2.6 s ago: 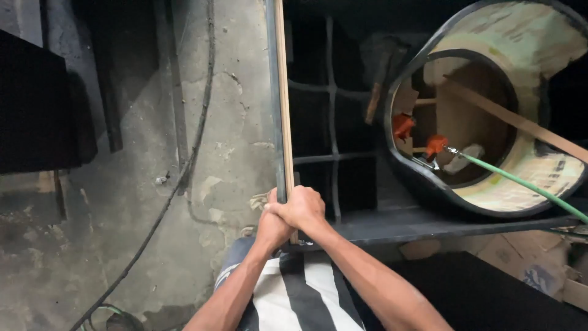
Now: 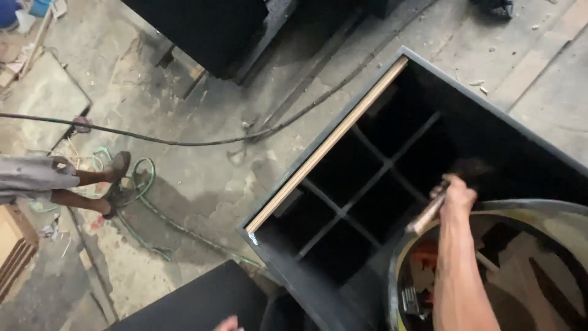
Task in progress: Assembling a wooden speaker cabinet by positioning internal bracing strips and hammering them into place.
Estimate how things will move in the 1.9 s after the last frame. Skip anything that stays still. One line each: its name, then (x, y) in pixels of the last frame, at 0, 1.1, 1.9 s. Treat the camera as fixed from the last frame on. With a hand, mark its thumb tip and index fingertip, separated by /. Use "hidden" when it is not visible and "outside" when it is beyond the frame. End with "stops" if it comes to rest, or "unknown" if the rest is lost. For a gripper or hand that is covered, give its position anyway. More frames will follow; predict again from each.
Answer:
claw hammer: (447, 195) (234, 272) (224, 291)
long plywood strip: (328, 144) (342, 153) (346, 160)
left hand: (242, 318)/(235, 304) (278, 208)/(277, 201) (280, 210)/(278, 207)
right hand: (445, 181)/(444, 186) (273, 259)/(268, 262) (274, 275)/(268, 280)

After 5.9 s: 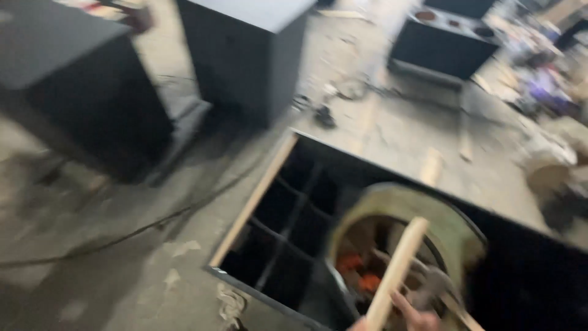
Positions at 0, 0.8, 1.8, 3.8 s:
claw hammer: (424, 299) (417, 308) (416, 290) hidden
long plywood strip: (464, 317) (464, 317) (464, 317) (197, 305)
short wide wooden board: (395, 274) (350, 254) (344, 233) (338, 226)
left hand: (375, 320)/(375, 308) (338, 276)/(334, 275) (332, 242)/(315, 244) (243, 270)/(244, 285)
right hand: (396, 311)/(400, 294) (408, 311)/(411, 315) (400, 295)/(411, 294) unknown

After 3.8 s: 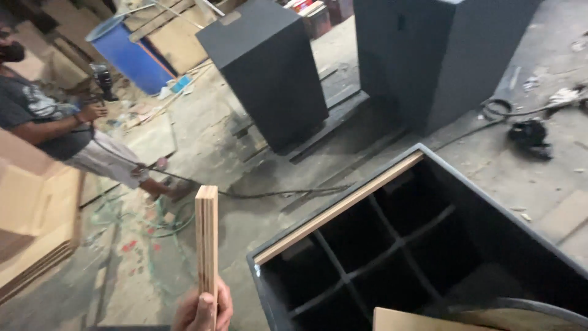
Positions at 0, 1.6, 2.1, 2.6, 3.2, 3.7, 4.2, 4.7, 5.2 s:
long plywood strip: (208, 299) hidden hidden outside outside (432, 255) (399, 315) (453, 259) (455, 261)

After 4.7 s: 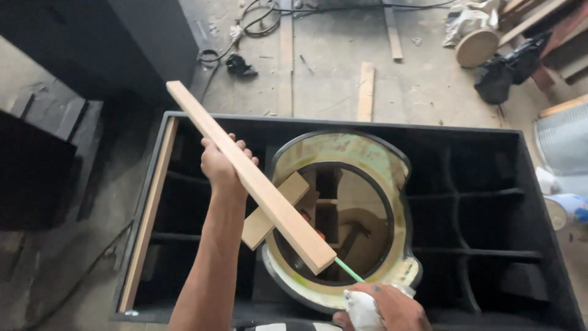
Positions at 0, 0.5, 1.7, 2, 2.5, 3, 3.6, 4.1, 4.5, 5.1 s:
long plywood strip: (241, 165) (241, 165) (260, 155) (274, 162) (266, 153) (327, 147) (337, 193) (345, 198) (346, 200) (354, 195)
white plastic glue bag: (372, 308) (374, 283) (367, 289) (352, 269) (344, 256) (396, 277) (402, 287) (345, 316) (347, 295) (373, 236)
left hand: (205, 138)/(234, 137) (207, 142)/(235, 141) (236, 131)/(248, 130) (240, 144)/(260, 144) (230, 142)/(247, 142) (321, 88)/(344, 99) (334, 150)/(353, 154) (346, 148)/(359, 151) (347, 150)/(363, 152) (347, 182)/(364, 175)
right hand: (335, 314)/(349, 292) (335, 284)/(358, 265) (349, 286)/(362, 235) (327, 264)/(398, 220) (337, 254)/(355, 217) (385, 296)/(369, 257) (395, 305)/(378, 274) outside/(333, 320) (319, 316)/(340, 304) (351, 240)/(374, 244)

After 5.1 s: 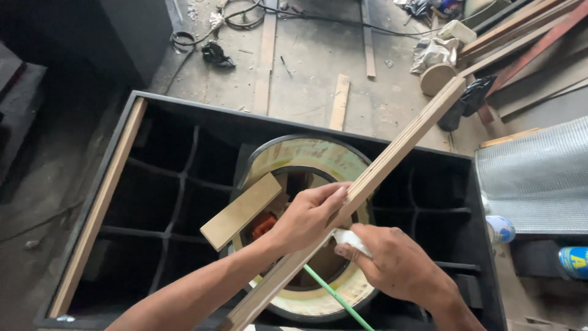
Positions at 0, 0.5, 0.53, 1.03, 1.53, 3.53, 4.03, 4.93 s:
long plywood strip: (347, 204) (331, 230) (328, 231) (296, 244) (269, 243) (457, 259) (480, 245) (471, 231)
white plastic glue bag: (358, 246) (406, 234) (409, 233) (432, 218) (392, 263) (335, 226) stops
left hand: (345, 191)/(357, 186) (313, 231)/(329, 225) (310, 234)/(326, 226) (273, 257)/(289, 242) (258, 260)/(265, 242) (467, 247)/(457, 251) (488, 241)/(481, 246) (479, 235)/(473, 241)
right hand: (339, 249)/(360, 254) (388, 211)/(387, 219) (391, 209)/(391, 218) (431, 183)/(427, 199) (404, 231)/(391, 232) unknown

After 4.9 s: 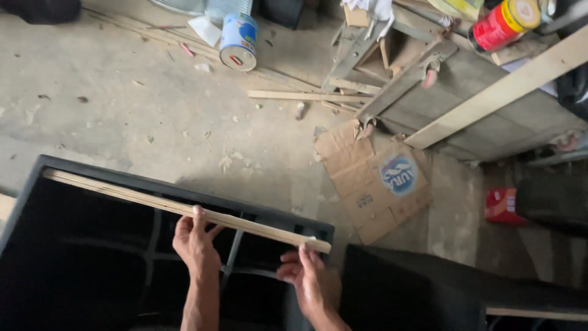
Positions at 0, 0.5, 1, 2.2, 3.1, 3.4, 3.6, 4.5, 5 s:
long plywood strip: (188, 211) (182, 205) (180, 203) (187, 207) (206, 211) (215, 205) (215, 201) (215, 204) (217, 212)
left hand: (195, 206)/(203, 218) (194, 204)/(201, 215) (188, 207)/(201, 209) (203, 197)/(217, 213) (306, 229)/(287, 240) (319, 241)/(307, 235) (316, 237)/(293, 229) (322, 226)/(305, 220) (312, 224)/(304, 221)
right hand: (301, 245)/(296, 249) (292, 243)/(280, 256) (332, 242)/(330, 227) (326, 249)/(331, 241) (322, 246)/(327, 241) (324, 234)/(334, 230) (319, 230)/(336, 229) (329, 198)/(322, 188) (295, 232)/(284, 231)

